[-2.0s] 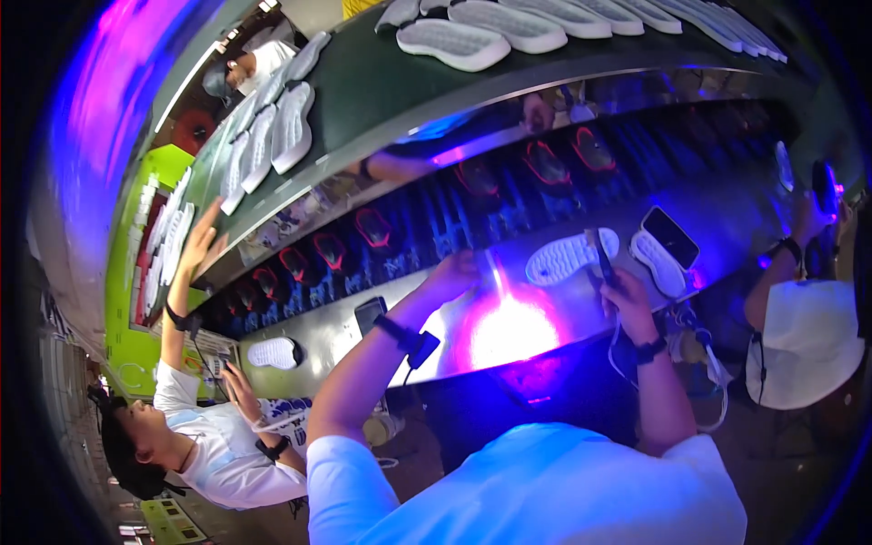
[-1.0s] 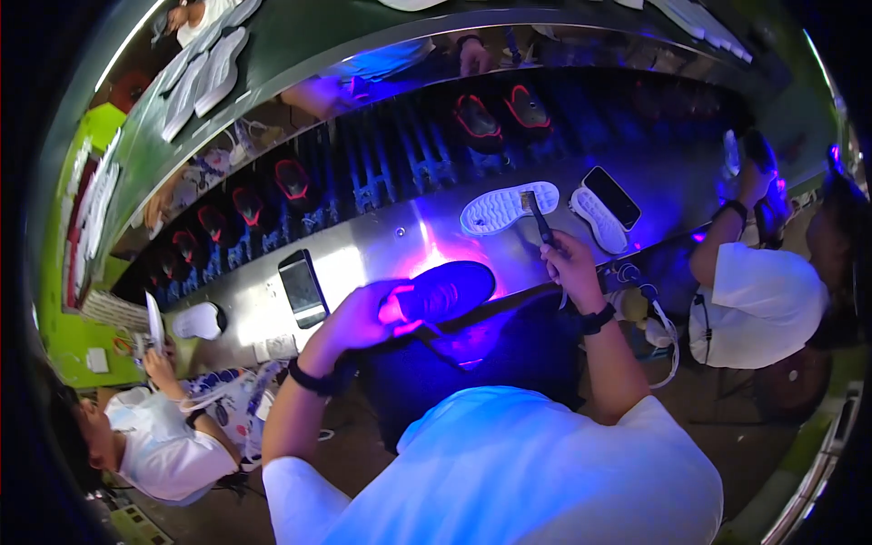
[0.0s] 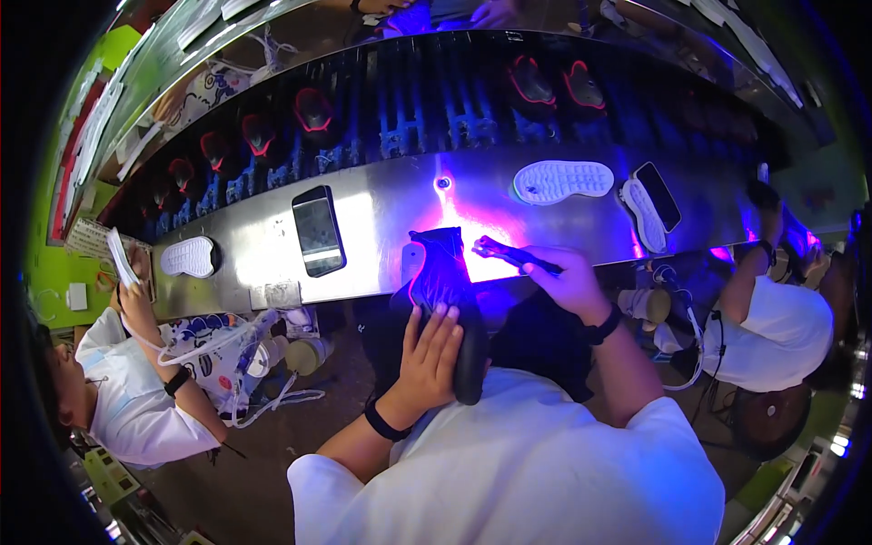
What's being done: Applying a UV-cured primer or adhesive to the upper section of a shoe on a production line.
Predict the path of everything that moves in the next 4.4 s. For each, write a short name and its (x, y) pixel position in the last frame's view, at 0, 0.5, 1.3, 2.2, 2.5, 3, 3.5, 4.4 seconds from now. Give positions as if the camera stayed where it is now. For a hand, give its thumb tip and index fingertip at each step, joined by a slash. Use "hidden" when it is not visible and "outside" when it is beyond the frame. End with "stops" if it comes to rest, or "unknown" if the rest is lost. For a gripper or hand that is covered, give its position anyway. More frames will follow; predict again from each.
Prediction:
dark-handled glue brush: (515, 256) (516, 271) (528, 314) (575, 335) (609, 299) (590, 229) (572, 220) (581, 255)
black shoe upper with red trim: (446, 302) (447, 302) (453, 298) (527, 277) (541, 243) (513, 192) (510, 254) (550, 287)
left hand: (479, 356)/(455, 321) (463, 358)/(470, 336) (464, 353)/(473, 325) (542, 295)/(530, 244) (561, 276)/(539, 204) (499, 250)/(484, 159) (505, 322)/(491, 225) (530, 289)/(525, 252)
right hand: (527, 271)/(523, 254) (522, 284)/(522, 266) (540, 331)/(531, 313) (580, 359)/(573, 337) (614, 325)/(619, 299) (587, 249)/(586, 229) (581, 245)/(572, 212) (589, 274)/(587, 256)

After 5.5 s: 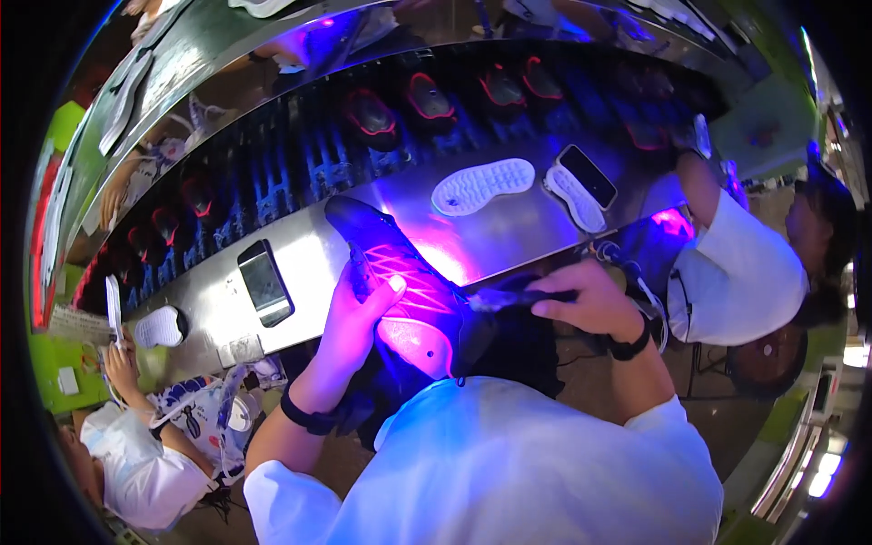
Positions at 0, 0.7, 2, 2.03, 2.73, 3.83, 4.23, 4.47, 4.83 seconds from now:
dark-handled glue brush: (518, 297) (492, 277) (503, 220) (501, 216) (482, 194) (519, 203) (509, 206) (515, 275) (479, 203)
black shoe upper with red trim: (406, 293) (401, 315) (448, 280) (444, 275) (429, 279) (468, 268) (464, 272) (438, 273) (411, 271)
left hand: (397, 278)/(384, 246) (352, 291)/(395, 295) (410, 259)/(444, 249) (413, 260)/(440, 241) (439, 323)/(424, 234) (475, 301)/(458, 225) (468, 307)/(453, 231) (422, 295)/(425, 239) (387, 275)/(412, 241)
right hand: (538, 312)/(529, 287) (524, 294)/(514, 263) (516, 242)/(511, 221) (514, 240)/(510, 220) (502, 227)/(496, 196) (537, 227)/(533, 200) (528, 236)/(522, 205) (531, 289)/(520, 258) (503, 230)/(497, 203)

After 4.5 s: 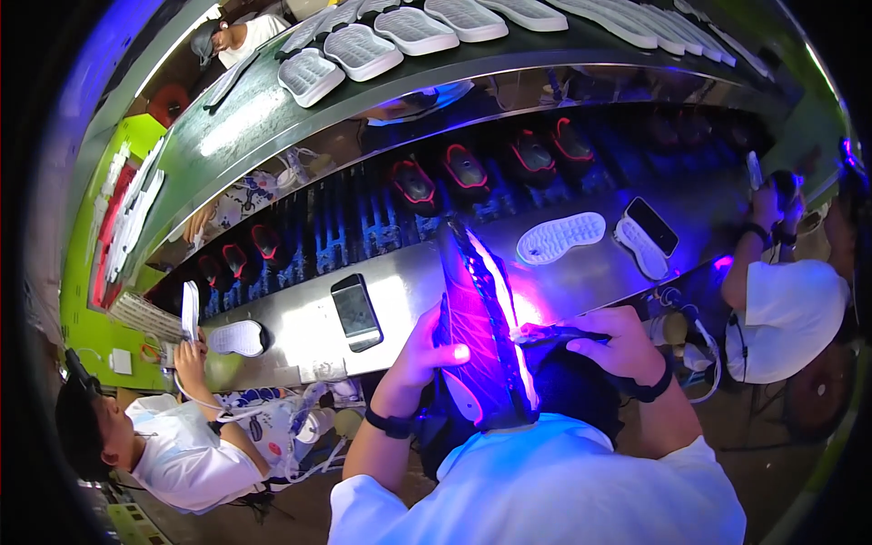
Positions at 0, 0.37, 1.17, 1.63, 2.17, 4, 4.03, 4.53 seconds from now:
dark-handled glue brush: (556, 334) (526, 265) (604, 321) (584, 306) (614, 277) (618, 300) (612, 301) (543, 291)
black shoe upper with red trim: (484, 331) (489, 321) (498, 312) (441, 292) (340, 208) (347, 216) stops
black shoe upper with red trim: (465, 169) (465, 169) (465, 169) (465, 169) (465, 169) (518, 324) (522, 327) (509, 338)
left hand: (466, 351)/(476, 299) (438, 331)/(465, 299) (474, 322)/(474, 300) (470, 322)/(426, 279) (338, 179)/(324, 169) (538, 339)/(501, 286) (542, 355)/(503, 304) (524, 387)/(523, 365)
right hand: (570, 348)/(561, 318) (548, 291)/(543, 265) (612, 343)/(605, 308) (590, 327)/(582, 297) (615, 302)/(612, 280) (620, 315)/(617, 288) (616, 315)/(611, 288) (554, 302)/(546, 282)

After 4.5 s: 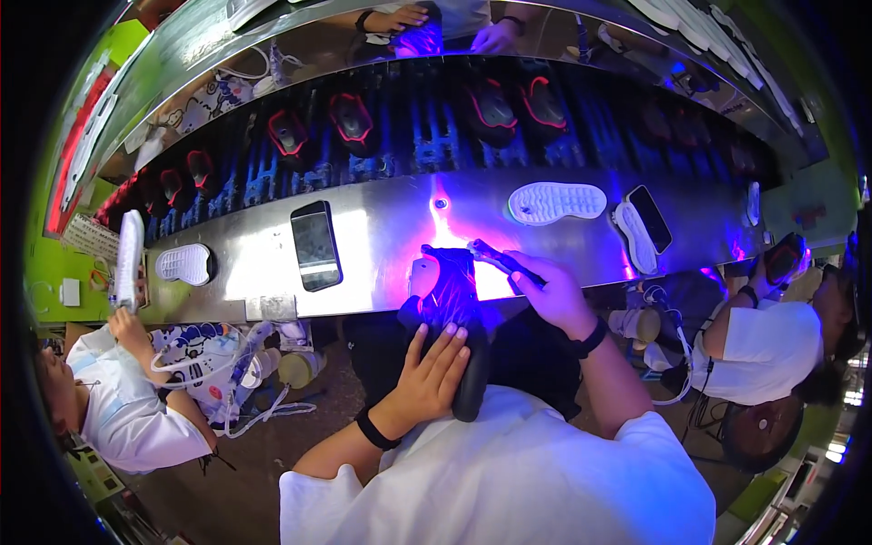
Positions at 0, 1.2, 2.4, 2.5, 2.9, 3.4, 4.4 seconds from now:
dark-handled glue brush: (504, 263) (518, 311) (575, 357) (585, 351) (612, 299) (577, 253) (577, 259)
black shoe upper with red trim: (451, 320) (455, 315) (517, 300) (526, 291) (539, 250) (511, 214) (524, 286)
left hand: (462, 372)/(464, 347) (460, 368)/(470, 342) (535, 322)/(530, 268) (545, 312)/(537, 258) (566, 290)/(541, 211) (476, 272)/(478, 189) (524, 320)/(513, 262)
right hand: (515, 279)/(510, 253) (525, 328)/(516, 305) (573, 381)/(570, 352) (579, 376)/(584, 344) (615, 326)/(618, 290) (571, 271)/(568, 249) (582, 280)/(576, 250)

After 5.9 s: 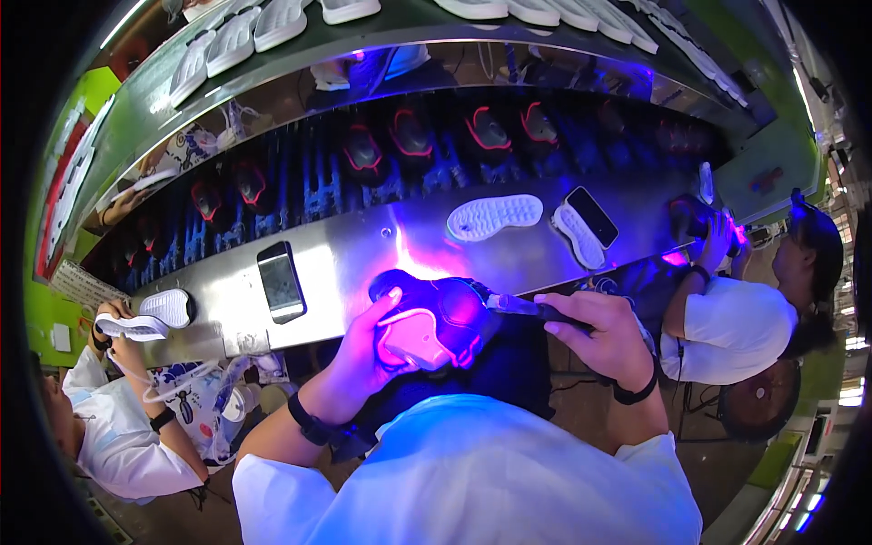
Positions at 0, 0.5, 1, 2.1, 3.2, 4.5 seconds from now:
dark-handled glue brush: (531, 308) (521, 285) (496, 310) (546, 274) (578, 294) (482, 301)
black shoe upper with red trim: (433, 320) (442, 300) (399, 351) hidden (281, 175) (281, 175)
black shoe upper with red trim: (411, 135) (411, 135) (411, 135) (411, 135) (429, 293) (420, 328)
left hand: (393, 293)/(429, 297) (404, 302)/(466, 343) (392, 332)/(431, 305) (317, 124)/(307, 104) (467, 331)/(500, 299) (443, 373)/(446, 354)
right hand: (548, 330)/(540, 296) (546, 300)/(536, 271) (507, 327)/(498, 301) (544, 297)/(543, 280) (567, 315)/(572, 281) (486, 315)/(478, 294)

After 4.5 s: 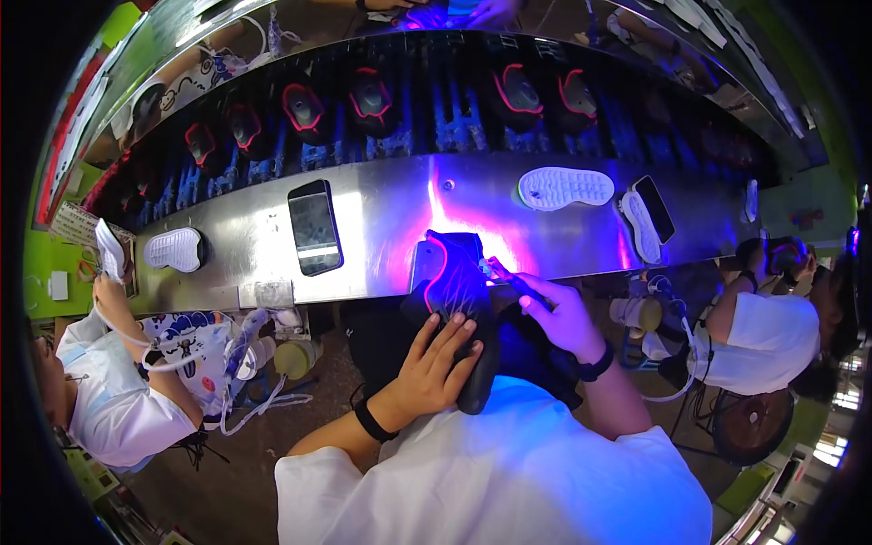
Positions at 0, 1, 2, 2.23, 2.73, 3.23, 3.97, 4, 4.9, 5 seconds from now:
dark-handled glue brush: (519, 285) (557, 327) (614, 274) (603, 248) (613, 225) (607, 254) (585, 288) (583, 287) (631, 275) (634, 262)
black shoe upper with red trim: (455, 311) (502, 305) (555, 223) (541, 201) (543, 255) (563, 284) (558, 267) (559, 269) (568, 270) (575, 263)
left hand: (467, 365)/(474, 343) (520, 352)/(515, 301) (569, 272)/(558, 187) (519, 257)/(516, 163) (518, 324)/(506, 222) (547, 341)/(535, 264) (528, 271)/(504, 237) (527, 272)/(505, 240) (512, 242)/(528, 250) (513, 240)/(537, 248)
right hand: (522, 302)/(515, 277) (567, 351)/(557, 317) (623, 301)/(623, 263) (596, 269)/(596, 236) (618, 248)/(610, 207) (614, 276)/(611, 241) (598, 314)/(587, 287) (595, 312)/(585, 284) (644, 298)/(640, 263) (650, 286)/(647, 251)

